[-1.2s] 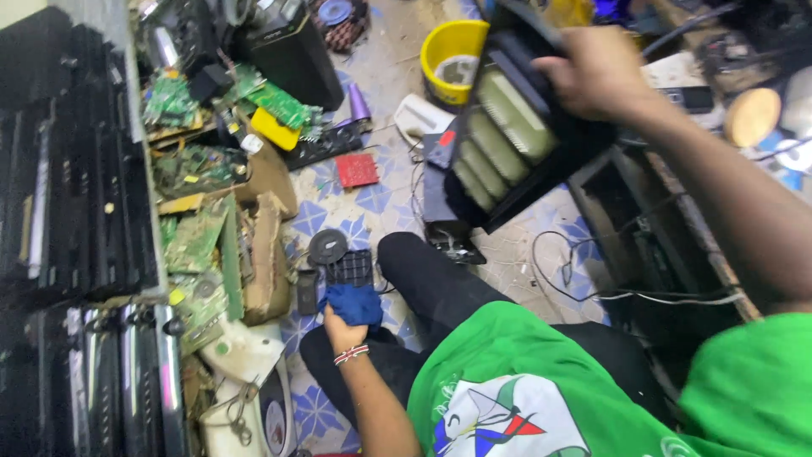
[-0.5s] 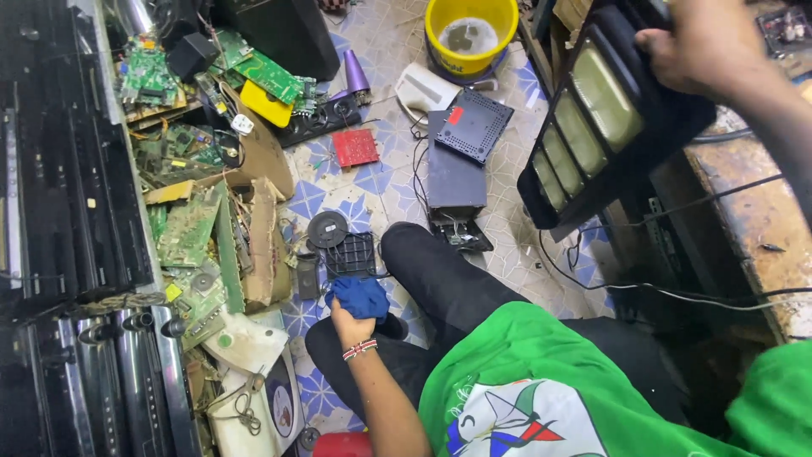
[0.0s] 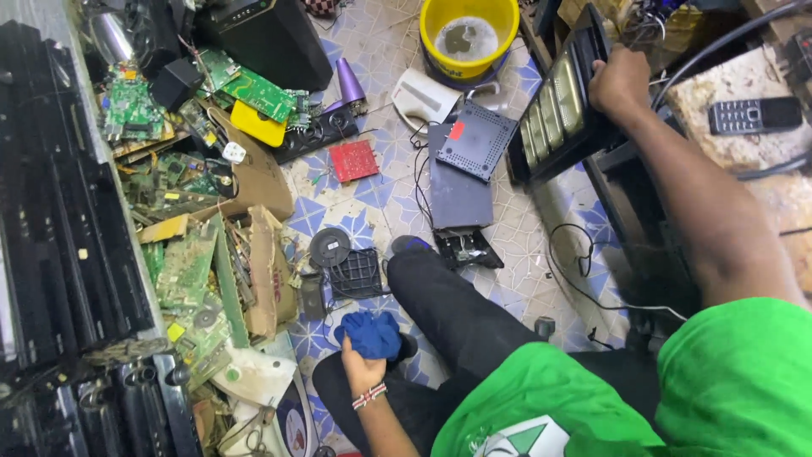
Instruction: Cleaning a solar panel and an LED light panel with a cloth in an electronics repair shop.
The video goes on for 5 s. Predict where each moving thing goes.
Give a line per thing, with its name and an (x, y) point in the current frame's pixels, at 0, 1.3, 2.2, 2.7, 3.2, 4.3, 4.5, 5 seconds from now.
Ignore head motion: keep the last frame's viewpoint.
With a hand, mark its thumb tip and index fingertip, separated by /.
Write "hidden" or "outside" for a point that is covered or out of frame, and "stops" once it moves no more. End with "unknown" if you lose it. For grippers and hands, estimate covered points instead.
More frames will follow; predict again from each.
black LED light panel: (562, 104) (567, 60) (578, 70) stops
blue cloth: (372, 334) (371, 329) (378, 331) (364, 341) (367, 351) (375, 346) stops
left hand: (347, 329)/(365, 317) (348, 323)/(362, 319) (355, 323)/(375, 313) (335, 344)/(349, 321) (347, 346)/(361, 331) stops
right hand: (594, 60)/(607, 66) (630, 12)/(624, 18) (600, 74)/(625, 19) (459, 271)/(465, 248) (397, 301)/(406, 278) stops

